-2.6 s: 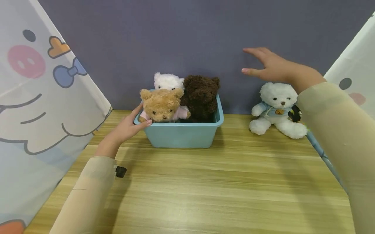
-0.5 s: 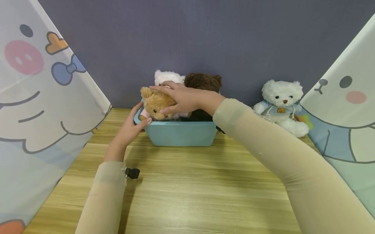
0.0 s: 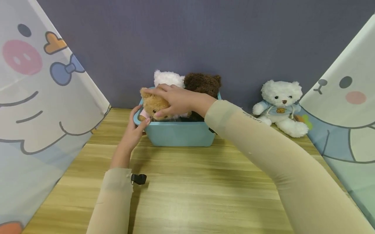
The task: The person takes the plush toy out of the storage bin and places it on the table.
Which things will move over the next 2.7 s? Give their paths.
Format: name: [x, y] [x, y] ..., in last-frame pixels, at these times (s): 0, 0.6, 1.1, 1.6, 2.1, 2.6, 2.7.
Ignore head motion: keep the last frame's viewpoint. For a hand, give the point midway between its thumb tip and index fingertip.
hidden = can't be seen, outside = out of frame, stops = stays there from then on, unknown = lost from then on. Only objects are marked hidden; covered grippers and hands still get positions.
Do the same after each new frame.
tan teddy bear in pink hoodie: [159, 109] [160, 111] [163, 111] [166, 108] [170, 105] [181, 83] [185, 76]
right hand: [144, 102] [148, 105] [152, 104] [156, 97] [164, 87] [189, 55] [198, 46]

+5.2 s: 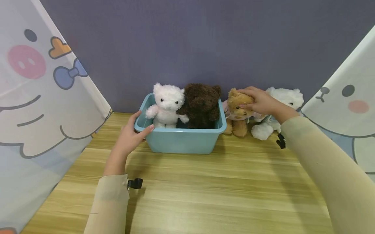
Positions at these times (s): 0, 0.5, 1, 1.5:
right hand: [239, 97] [233, 101] [238, 96] [235, 76]

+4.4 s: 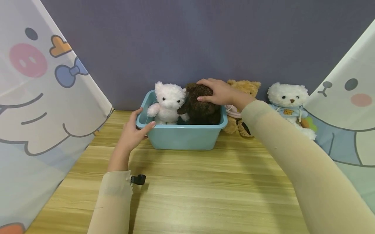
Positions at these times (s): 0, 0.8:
dark brown teddy bear: [202, 105] [202, 98]
right hand: [195, 89] [196, 75]

